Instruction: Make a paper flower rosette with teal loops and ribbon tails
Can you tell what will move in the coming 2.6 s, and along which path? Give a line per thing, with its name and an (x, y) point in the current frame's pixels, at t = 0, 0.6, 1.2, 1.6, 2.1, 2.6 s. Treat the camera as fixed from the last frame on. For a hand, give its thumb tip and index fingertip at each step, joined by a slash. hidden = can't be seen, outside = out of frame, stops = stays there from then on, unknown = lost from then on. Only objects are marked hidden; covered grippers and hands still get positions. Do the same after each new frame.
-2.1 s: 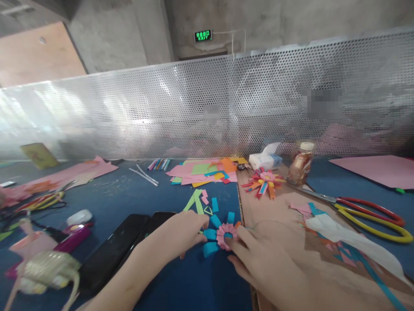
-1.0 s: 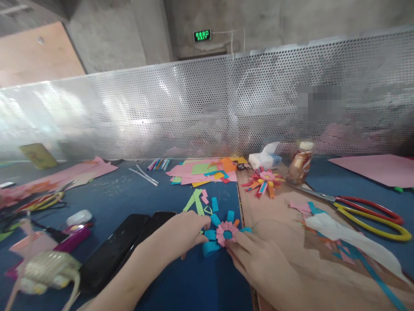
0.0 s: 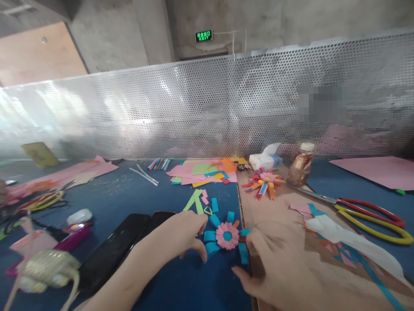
left hand: (210, 258)/(200, 239) (209, 259)/(201, 237) (212, 261)/(202, 238) (211, 263)/(199, 241) (214, 261)/(203, 254) (213, 257)/(205, 251)
right hand: (244, 254)/(252, 250) (253, 255)/(256, 256) (251, 251)/(253, 251) (247, 247)/(249, 246) (235, 250)/(233, 249) (235, 252)/(234, 250)

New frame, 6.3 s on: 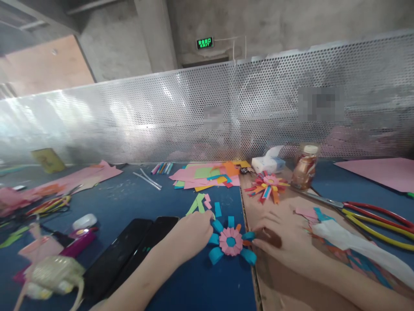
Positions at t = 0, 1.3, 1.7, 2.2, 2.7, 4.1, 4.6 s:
right hand: (256, 236)/(256, 235) (253, 230)/(246, 223) (258, 215)/(252, 215) (260, 214)/(253, 214) (261, 215)/(253, 213) (256, 247)/(239, 232) (265, 208)/(255, 203)

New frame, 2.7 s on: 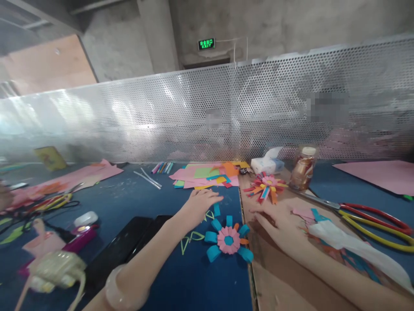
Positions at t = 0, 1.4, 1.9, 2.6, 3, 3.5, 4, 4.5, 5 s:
multicolored rosette with pink flower: (268, 184) (268, 184) (268, 184) (269, 183) (265, 180) (267, 196) (266, 207) (267, 203) (273, 189)
left hand: (204, 204)/(221, 198) (210, 209)/(217, 207) (211, 212)/(217, 209) (214, 214)/(220, 209) stops
right hand: (259, 214)/(251, 213) (252, 245)/(236, 230) (263, 208)/(253, 202) (283, 194)/(275, 192) (280, 194)/(273, 181) (288, 190)/(279, 189) (272, 195)/(276, 184) (276, 193)/(279, 179) (292, 185)/(295, 182)

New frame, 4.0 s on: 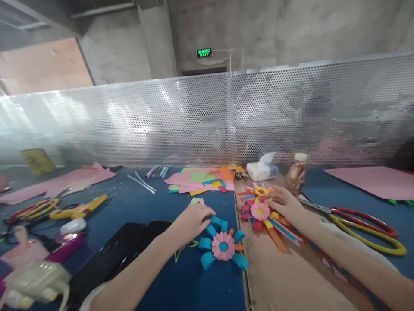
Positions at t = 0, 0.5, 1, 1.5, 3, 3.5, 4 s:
multicolored rosette with pink flower: (261, 212) (262, 208) (267, 193) (267, 191) hidden (240, 185) (214, 197)
left hand: (210, 220)/(216, 215) (210, 220)/(216, 215) (209, 220)/(215, 216) (209, 220)/(216, 216) (207, 216)/(214, 211) (209, 201)/(222, 195) (213, 202)/(215, 196)
right hand: (266, 199)/(270, 188) (270, 197)/(273, 184) (285, 190)/(287, 186) (285, 191)/(288, 183) unknown

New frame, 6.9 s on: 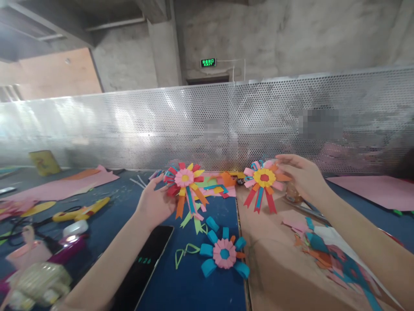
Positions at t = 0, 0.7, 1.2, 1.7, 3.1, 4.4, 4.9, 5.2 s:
multicolored rosette with pink flower: (185, 180) (204, 199) (206, 200) (207, 200) (213, 202) (208, 204) stops
multicolored rosette with yellow flower: (264, 178) (266, 186) (260, 187) (260, 187) (252, 194) (256, 193) (257, 192) (267, 184)
left hand: (168, 177)/(178, 180) (183, 183)/(195, 193) (183, 183)/(199, 191) (183, 183)/(198, 193) (189, 185)/(209, 197) (189, 188)/(202, 192) (190, 188)/(200, 194) (188, 187)/(198, 193)
right hand: (279, 164)/(278, 158) (277, 171)/(276, 163) (273, 171)/(271, 165) (272, 171)/(270, 164) (266, 173)/(263, 166) (268, 169)/(266, 165) (267, 169)/(266, 165) (278, 169)/(272, 164)

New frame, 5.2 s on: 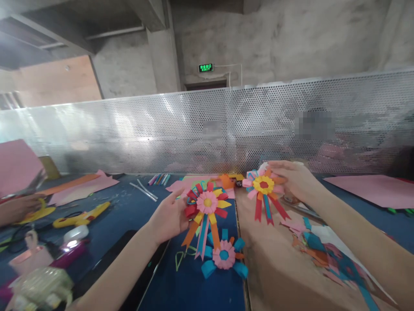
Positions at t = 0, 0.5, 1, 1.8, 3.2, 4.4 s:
multicolored rosette with pink flower: (207, 204) (222, 212) (267, 198) stops
multicolored rosette with yellow flower: (263, 185) (270, 196) hidden hidden hidden hidden
teal paper loop: hidden hidden (212, 227) (213, 227) (207, 216) (220, 208)
small pink paper loop: hidden hidden hidden hidden (201, 210) (228, 229)
small pink paper loop: hidden hidden hidden hidden (197, 217) (207, 227)
left hand: (187, 190)/(197, 195) (203, 198)/(216, 202) (209, 221)/(210, 220) (207, 237)/(214, 231) (195, 217)/(198, 210) (207, 229)/(205, 231)
right hand: (273, 170)/(268, 166) (234, 202)/(227, 191) unknown

